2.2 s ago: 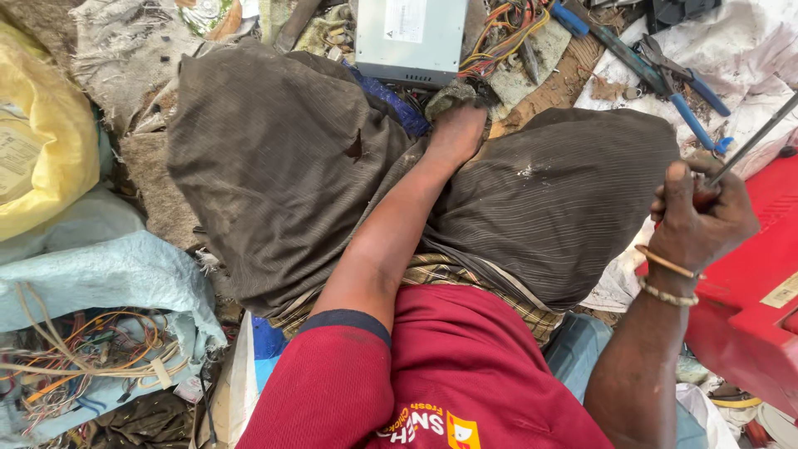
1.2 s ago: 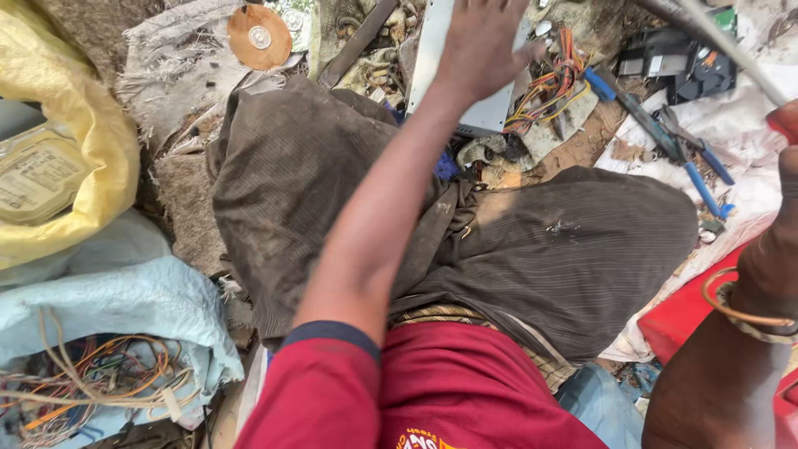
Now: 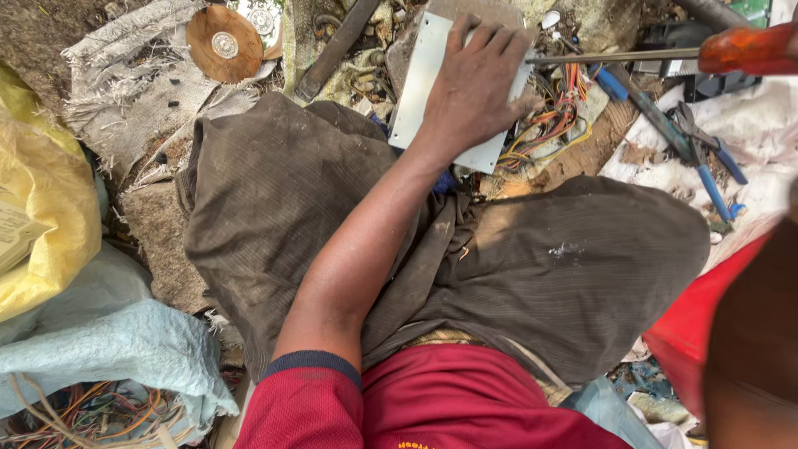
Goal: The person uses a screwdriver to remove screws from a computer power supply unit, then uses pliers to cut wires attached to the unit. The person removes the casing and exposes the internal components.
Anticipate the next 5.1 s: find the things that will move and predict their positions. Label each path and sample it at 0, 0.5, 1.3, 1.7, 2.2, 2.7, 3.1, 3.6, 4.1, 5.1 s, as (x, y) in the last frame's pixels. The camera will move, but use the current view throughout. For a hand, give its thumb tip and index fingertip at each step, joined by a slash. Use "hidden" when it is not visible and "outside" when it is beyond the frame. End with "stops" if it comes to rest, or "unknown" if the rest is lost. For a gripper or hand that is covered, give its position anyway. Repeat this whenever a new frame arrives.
computer power supply unit: (459, 94) (455, 109) (457, 110) (458, 107) (457, 104) (453, 127) (451, 119) (459, 107) (440, 89) (499, 121)
long red-handled screwdriver: (713, 52) (707, 130) (788, 100) (777, 131) (787, 127) (793, 189) (758, 171) (782, 174) (659, 145) (659, 145)
left hand: (540, 103)/(528, 36) (527, 118)/(529, 56) (520, 124)/(544, 71) (525, 123)/(548, 61) (531, 111)/(540, 33) (515, 124)/(528, 81) (524, 124)/(527, 76) (504, 71)/(493, 22) (387, 49)/(385, 79) (458, 116)/(451, 106)
right hand: (776, 45)/(740, 36) (754, 68)/(737, 69) (762, 92)/(760, 108) (769, 110)/(774, 129) (766, 122)/(779, 145) (756, 192)/(778, 219) (730, 157)/(743, 167) (751, 168)/(761, 153) (467, 170)/(529, 108) (506, 169)/(501, 135)

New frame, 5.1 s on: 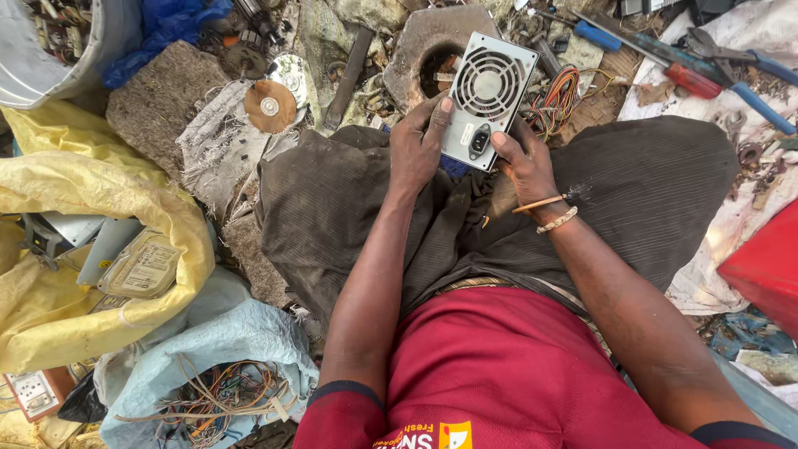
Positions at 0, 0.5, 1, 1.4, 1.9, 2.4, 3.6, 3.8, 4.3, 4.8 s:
computer power supply unit: (486, 100) (489, 91) (489, 81) (485, 84) (457, 61) (433, 95) (437, 79) (443, 84) (432, 76) (410, 76)
grey metal power supply cover: hidden hidden hidden hidden (502, 70) (506, 120) (539, 48) (539, 48) (565, 52) (518, 144)
left hand: (448, 106)/(447, 99) (485, 108)/(453, 61) (506, 110)/(463, 38) (493, 109)/(457, 37) (454, 77)/(423, 13) (402, 70)/(381, 32) (395, 79)/(371, 52) (400, 81)/(376, 57) (424, 46)/(385, 21) (446, 131)/(450, 59)
right hand: (501, 139)/(500, 112) (495, 133)/(495, 113) (486, 146)/(525, 110) (483, 170)/(497, 153) (470, 170)/(474, 163) (523, 175)/(513, 159) outside outside (609, 114)/(621, 126) (617, 223)/(683, 146)

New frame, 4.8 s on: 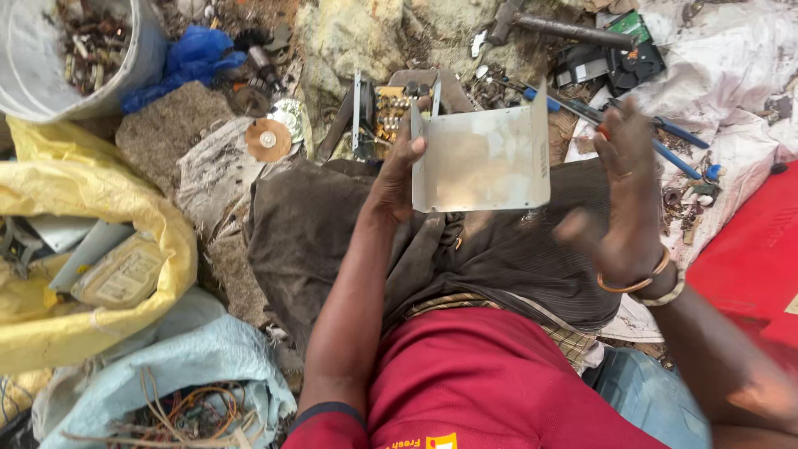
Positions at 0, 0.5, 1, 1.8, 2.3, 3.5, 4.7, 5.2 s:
computer power supply unit: (393, 112) (393, 112) (393, 112) (393, 112) (393, 112) (421, 138) (414, 134) (411, 136)
grey metal power supply cover: (481, 157) (480, 180) (440, 183) (31, 277) (36, 230) (47, 260) stops
blue-handled metal snips: (655, 147) (655, 147) (655, 147) (655, 147) (655, 147) (655, 147) (655, 147) (636, 147)
left hand: (423, 148)/(426, 104) (450, 233)/(422, 113) (442, 226)/(402, 154) (89, 288)/(30, 264) (77, 236)/(26, 232) (382, 115)/(360, 111) (356, 104)/(343, 113) (341, 120)/(340, 125)
right hand: (561, 212)/(598, 145) (528, 200)/(513, 167) (459, 184)/(464, 147) (370, 239)/(359, 226) (412, 248)/(408, 237) (461, 102)/(484, 98) (665, 130)/(667, 128) (642, 160)/(659, 150)

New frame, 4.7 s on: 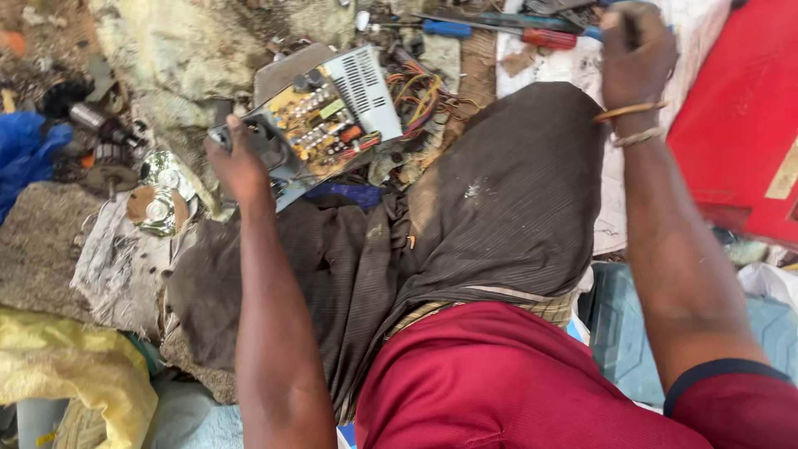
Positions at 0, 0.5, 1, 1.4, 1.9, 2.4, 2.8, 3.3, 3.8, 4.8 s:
computer power supply unit: (318, 122) (315, 126) (322, 116) (333, 115) (339, 115) (344, 115) (347, 117) (351, 122) (344, 121) (330, 119)
blue-handled metal snips: (580, 27) (573, 31) (563, 122) (349, 233) (349, 218) (366, 206) (367, 201) (366, 204) (379, 177) (373, 175)
left hand: (233, 118)/(228, 127) (226, 145)/(232, 140) (246, 124)/(269, 137) (260, 113)/(274, 130) (272, 112)/(275, 122) (278, 112)/(285, 124) (283, 114)/(291, 128) (280, 119)/(288, 121) unknown
right hand: (599, 16)/(601, 12) (584, 45)/(601, 25) (545, 149)/(547, 83) (383, 271)/(352, 256) (370, 255)/(354, 240) (383, 243)/(378, 221) (376, 229)/(383, 225) (369, 234)/(380, 219) (401, 195)/(397, 155) (389, 199)/(409, 194)

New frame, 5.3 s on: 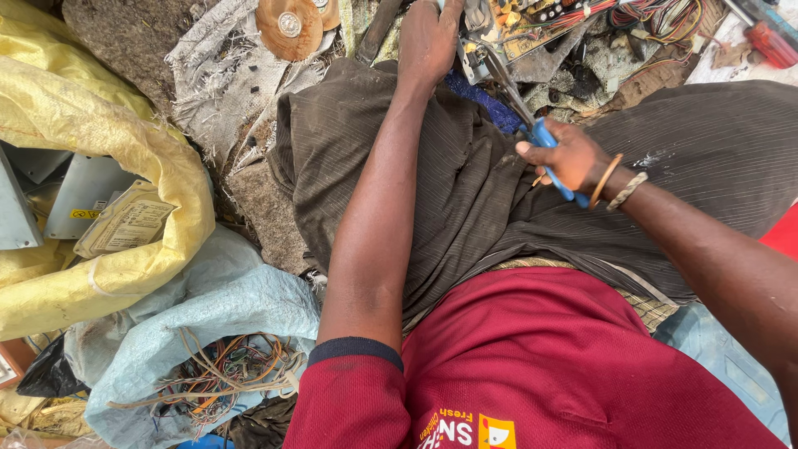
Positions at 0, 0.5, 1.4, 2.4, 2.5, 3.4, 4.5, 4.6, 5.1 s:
blue-handled metal snips: (524, 112) (521, 116) (557, 79) (522, 116) (523, 114) (527, 89) (531, 109) (527, 109) (513, 100)
right hand: (517, 150)/(535, 151) (513, 151)/(535, 146) (576, 114)/(597, 87) (516, 149)/(536, 156) (514, 147)/(536, 156) (531, 128)/(567, 78) (528, 150)/(562, 104) (526, 152)/(561, 105) (510, 139)/(551, 93)

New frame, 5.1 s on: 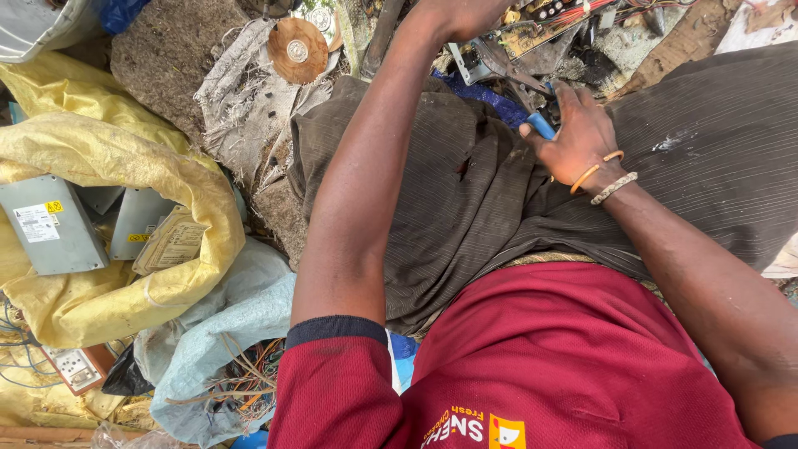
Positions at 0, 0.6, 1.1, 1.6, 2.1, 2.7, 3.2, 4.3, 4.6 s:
computer power supply unit: (534, 17) (534, 19) (531, 25) (528, 13) (524, 16) (525, 14) (524, 10) (534, 3) outside
blue-handled metal snips: (524, 94) (525, 94) (523, 101) (547, 151) (517, 116) (528, 122) (528, 109) (535, 89) (526, 99)
left hand: outside/(499, 28) outside/(507, 27) outside/(510, 23) (507, 50)/(499, 15) (503, 28)/(491, 2) (491, 21)/outside (490, 58)/(486, 46) (502, 63)/(496, 50) (500, 51)/(497, 35)
right hand: (523, 133)/(564, 82) (518, 127)/(544, 109) (515, 134)/(535, 131) (545, 190)/(540, 183) (523, 133)/(492, 147) (518, 163)/(510, 155) (523, 137)/(522, 135) (522, 120)/(535, 128) (518, 129)/(520, 134)

